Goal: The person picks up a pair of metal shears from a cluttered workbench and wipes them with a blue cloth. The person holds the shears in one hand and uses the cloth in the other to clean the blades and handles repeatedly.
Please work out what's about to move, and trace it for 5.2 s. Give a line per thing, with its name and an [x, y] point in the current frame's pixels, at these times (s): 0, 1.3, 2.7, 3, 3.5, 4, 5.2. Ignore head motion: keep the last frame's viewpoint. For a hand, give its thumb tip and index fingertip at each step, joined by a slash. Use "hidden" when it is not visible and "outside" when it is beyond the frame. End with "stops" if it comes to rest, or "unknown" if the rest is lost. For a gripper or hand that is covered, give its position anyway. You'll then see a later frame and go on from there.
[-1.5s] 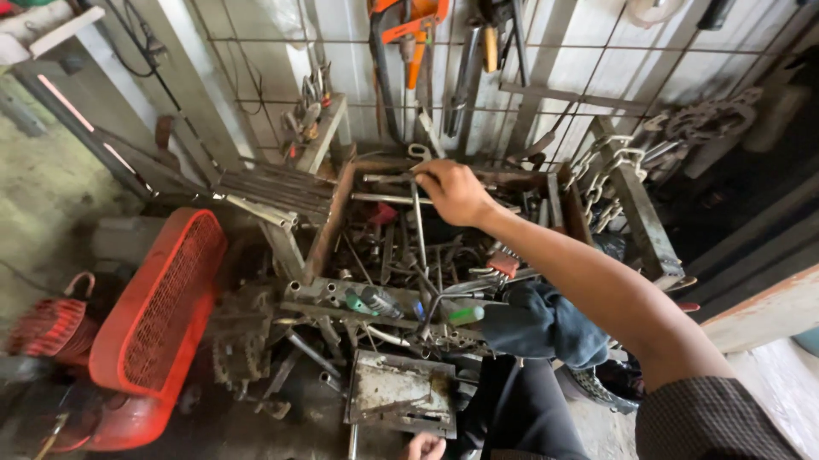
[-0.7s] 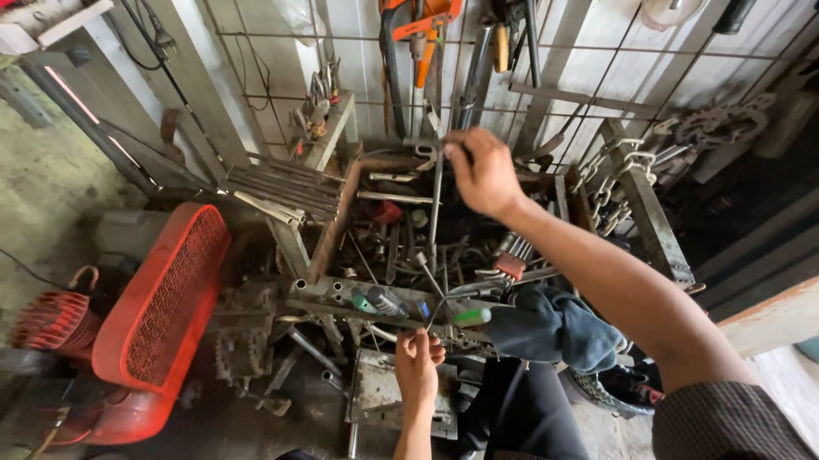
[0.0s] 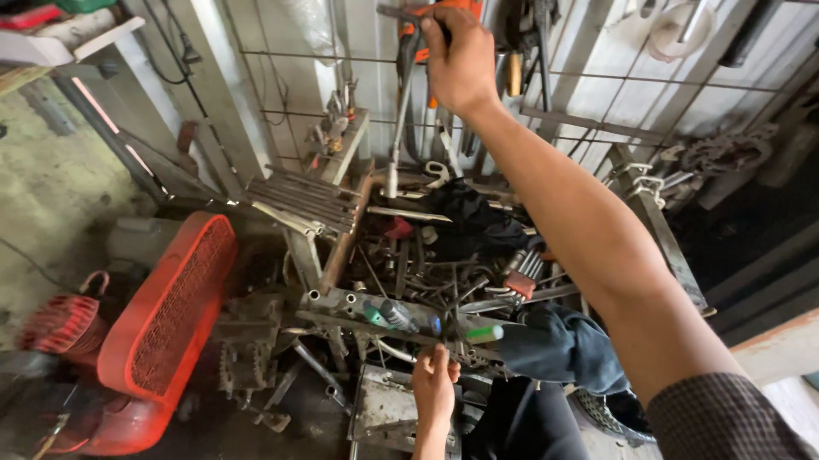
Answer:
T-handle socket wrench: [403, 102] [302, 122] hidden hidden hidden hidden hidden
Y-shaped socket wrench: [454, 313] hidden hidden [465, 309] [464, 316] [446, 291] outside
left hand: [439, 346]/[448, 350] [459, 334]/[462, 343] [452, 348]/[465, 359] [434, 382]/[448, 388] [424, 428]/[432, 435] [413, 432]/[420, 437] [389, 453]/[410, 447]
right hand: [426, 22]/[429, 20] [302, 77]/[304, 71] [394, 186]/[405, 189] [463, 292]/[465, 285] [464, 308]/[469, 298] [455, 278]/[456, 273] [454, 306]/[451, 300]

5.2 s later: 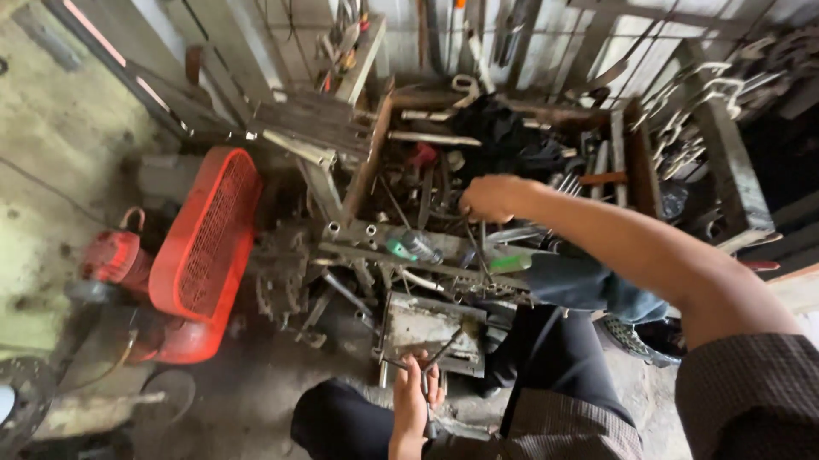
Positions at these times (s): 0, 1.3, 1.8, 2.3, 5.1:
dark T-handle wrench: [479, 243] [362, 12] [328, 72] [347, 100] [305, 82]
right hand: [472, 226]/[470, 219] outside [323, 75]/[323, 61] [354, 91]/[343, 83] [304, 88]/[312, 82]

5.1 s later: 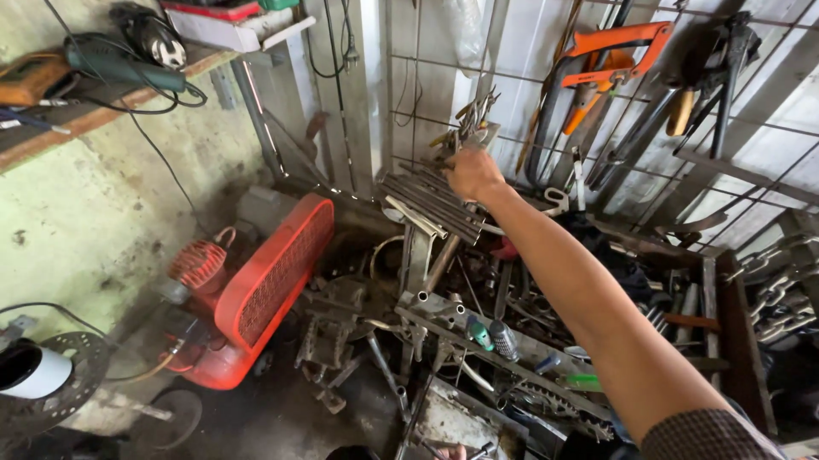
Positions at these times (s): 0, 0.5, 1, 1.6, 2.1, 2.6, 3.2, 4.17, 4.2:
Y-shaped socket wrench: hidden hidden [443, 442] [476, 331] [526, 237] [489, 367] [471, 342] [479, 140] [477, 139]
right hand: [444, 170]/[449, 167] [465, 169]/[468, 161] outside/[482, 446] [532, 340]/[522, 340] [582, 249]/[574, 256] [530, 347]/[521, 335] [483, 361]/[469, 351] [494, 147]/[497, 143] [492, 147]/[496, 143]

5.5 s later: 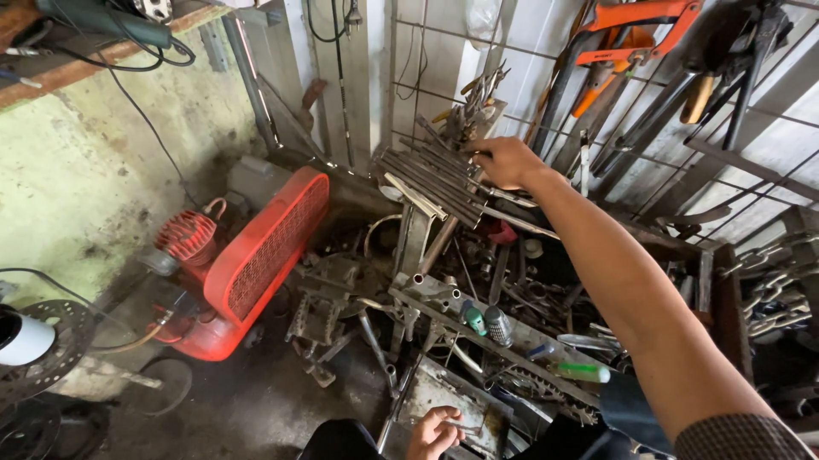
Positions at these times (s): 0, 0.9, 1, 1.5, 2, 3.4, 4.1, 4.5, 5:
blue cloth: [633, 409] [633, 409] [633, 409] [681, 406] [733, 414] outside [419, 432] outside [437, 451]
left hand: [454, 429]/[458, 413] [455, 418]/[460, 409] [457, 419]/[462, 414] [474, 441]/[481, 440] [506, 455]/[511, 451] [454, 459]/[443, 429] [431, 436]/[422, 438] [419, 447]/[413, 451] [413, 451]/[400, 449]
right hand: [475, 157]/[466, 147] [591, 178]/[592, 160] [621, 208]/[616, 190] [709, 436]/[696, 373] [776, 426]/[785, 404] [478, 459]/[475, 439] outside/[440, 459] outside [483, 441]/[483, 431]

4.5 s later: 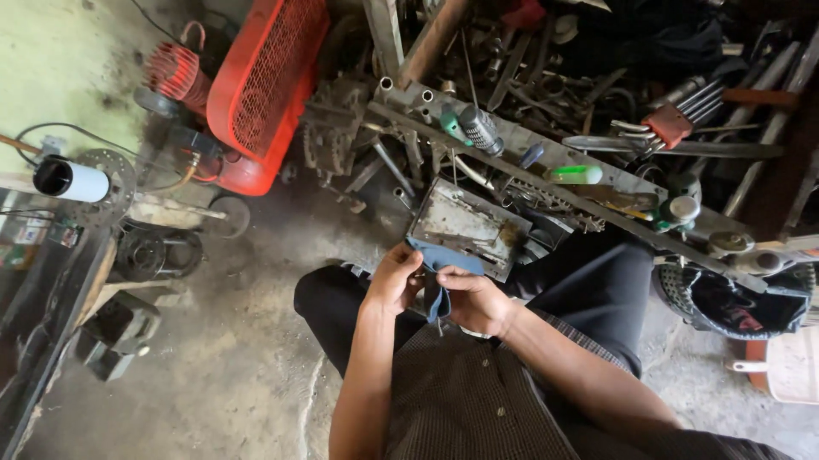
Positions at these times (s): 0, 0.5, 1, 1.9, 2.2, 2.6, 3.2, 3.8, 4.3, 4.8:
blue cloth: [442, 268] [441, 256] [435, 250] [409, 246] [402, 239] [436, 249] [431, 248] [426, 221] [432, 236] [424, 233]
left hand: [420, 254]/[416, 257] [414, 257]/[405, 256] [385, 246]/[376, 243] [361, 210]/[369, 197] [344, 200]/[372, 191] [395, 268]/[385, 237] [376, 259]/[364, 237] [341, 229]/[343, 219] [364, 263]/[363, 240] [358, 230]/[356, 235]
right hand: [443, 278]/[441, 277] [477, 245]/[479, 236] [480, 224]/[478, 217] [481, 225]/[430, 238] [452, 276]/[432, 268] [494, 234]/[489, 224] [503, 223]/[504, 205] [511, 224]/[502, 206] [506, 241]/[504, 214] [507, 230]/[496, 218]

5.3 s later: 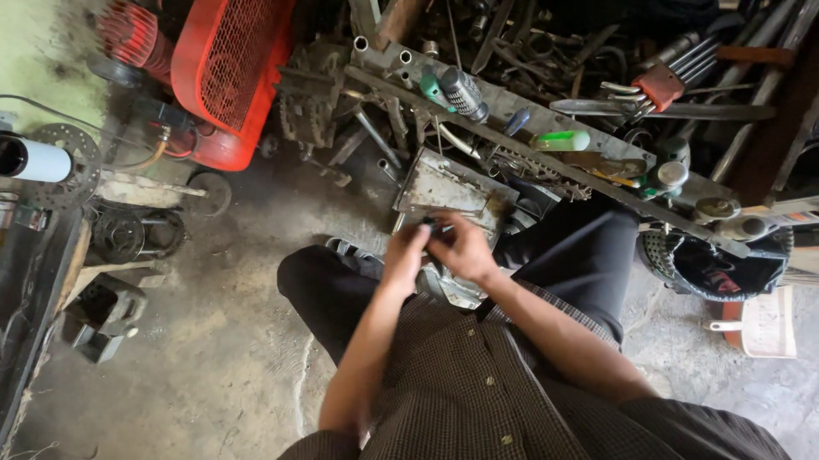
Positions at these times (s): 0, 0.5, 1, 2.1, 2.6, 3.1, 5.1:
blue cloth: [433, 233] [449, 239] [477, 231] [443, 207] [447, 208] [452, 209] [511, 277]
metal shears: hidden hidden hidden outside outside outside [333, 234]
left hand: [420, 229]/[417, 227] [476, 277]/[475, 263] [464, 183]/[457, 170] outside outside outside [323, 237]/[290, 202]
right hand: [437, 242]/[437, 218] [472, 218]/[445, 233] [479, 219]/[472, 213] [456, 216]/[452, 203] unknown

